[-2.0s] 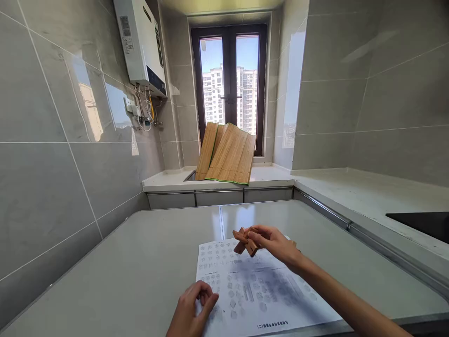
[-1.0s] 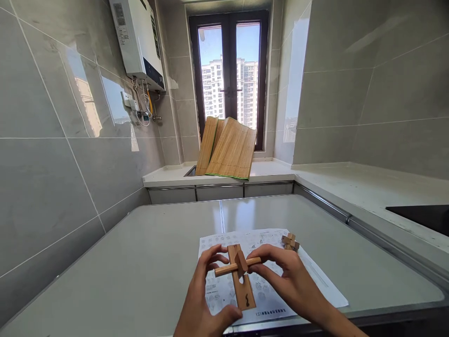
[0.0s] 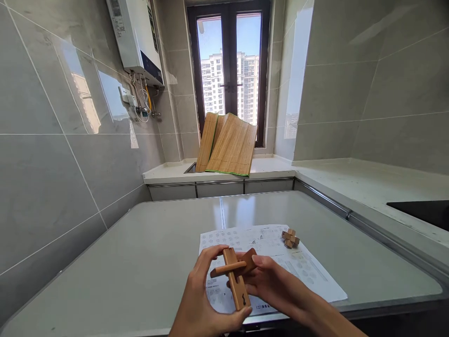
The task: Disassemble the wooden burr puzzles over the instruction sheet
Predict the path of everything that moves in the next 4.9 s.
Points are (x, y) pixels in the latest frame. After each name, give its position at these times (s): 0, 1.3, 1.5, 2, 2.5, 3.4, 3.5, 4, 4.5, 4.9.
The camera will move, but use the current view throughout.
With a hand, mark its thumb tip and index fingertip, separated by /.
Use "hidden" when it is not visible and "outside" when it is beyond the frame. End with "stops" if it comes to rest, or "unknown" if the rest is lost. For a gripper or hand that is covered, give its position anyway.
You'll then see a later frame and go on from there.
flat reddish notched wooden piece: (236, 283) (220, 278) (221, 279) (228, 283) (230, 277) (236, 274) (229, 269) (235, 273) (216, 258) (203, 247)
flat reddish notched wooden piece: (247, 261) (241, 279) (242, 277) (242, 277) (242, 277) (242, 277) (242, 277) (242, 277) hidden hidden
flat reddish wooden piece with oval slot: (228, 269) (216, 267) (218, 269) (225, 271) (230, 259) (240, 248) (248, 254) (261, 285) (264, 281) (228, 241)
left hand: (240, 307)/(228, 249) (226, 289)/(212, 253) (227, 291)/(214, 255) (234, 296)/(222, 258) (225, 262)/(229, 258) (239, 263)/(228, 252) (230, 259)/(226, 254) (232, 264)/(229, 255) (269, 293)/(256, 262) (229, 247)/(226, 240)
right hand: (253, 257)/(234, 259) (242, 296)/(238, 263) (240, 288)/(238, 267) (238, 269)/(236, 269) (244, 261)/(239, 261) (250, 247)/(249, 249) (256, 251)/(256, 253) (270, 260)/(271, 267) (275, 262)/(278, 270) (278, 259)/(276, 258)

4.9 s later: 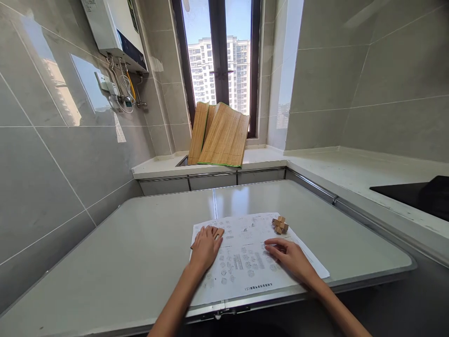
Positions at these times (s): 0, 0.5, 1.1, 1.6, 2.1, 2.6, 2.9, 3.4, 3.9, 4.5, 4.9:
flat reddish notched wooden piece: (194, 240) (180, 231) (184, 227) (190, 231) (186, 233) stops
flat reddish wooden piece with oval slot: (218, 232) (200, 223) (196, 228) (201, 229) stops
light wooden burr puzzle: (280, 226) (280, 226) (281, 224) (278, 223) (248, 235) (231, 262) (229, 263) (230, 273) (233, 268) (233, 275) (232, 276)
left hand: (220, 238)/(217, 231) (209, 232)/(206, 223) (196, 236)/(184, 224) (197, 237)/(189, 224) (232, 242)/(238, 234) (236, 264)/(244, 247) (239, 276)/(226, 239) (250, 294)/(239, 263) (246, 289)/(236, 252) (251, 308)/(240, 255) (246, 301)/(239, 253)
right hand: (267, 246)/(265, 245) (270, 240)/(269, 250) (282, 226)/(287, 213) (274, 225)/(277, 222) (252, 236)/(243, 222) (242, 270)/(235, 250) (242, 266)/(238, 257) (244, 264)/(243, 273) (246, 254)/(244, 278) (239, 261)/(242, 291) (244, 266)/(243, 276)

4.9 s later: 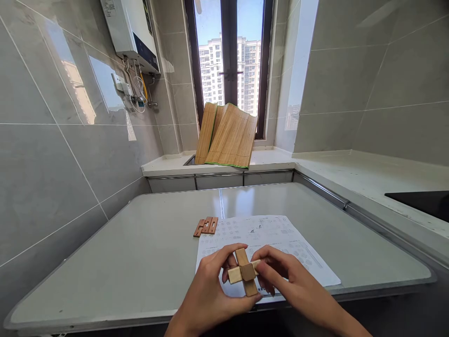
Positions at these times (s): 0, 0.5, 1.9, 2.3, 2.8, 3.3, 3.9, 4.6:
light wooden burr puzzle: (245, 271) (247, 276) (258, 276) (251, 257) (251, 246) (247, 246) (239, 245) hidden
left hand: (256, 297)/(249, 250) (265, 308)/(250, 269) (258, 310)/(259, 255) (258, 273)/(249, 238) (219, 254)/(211, 237) (214, 260)/(205, 245) (238, 254)/(238, 262) (200, 258)/(191, 274)
right hand: (256, 262)/(254, 272) (252, 283)/(246, 286) (268, 261)/(262, 286) (262, 251)/(258, 271) (257, 241)/(256, 256) (253, 241)/(253, 257) (247, 242)/(245, 261) (228, 251)/(226, 253)

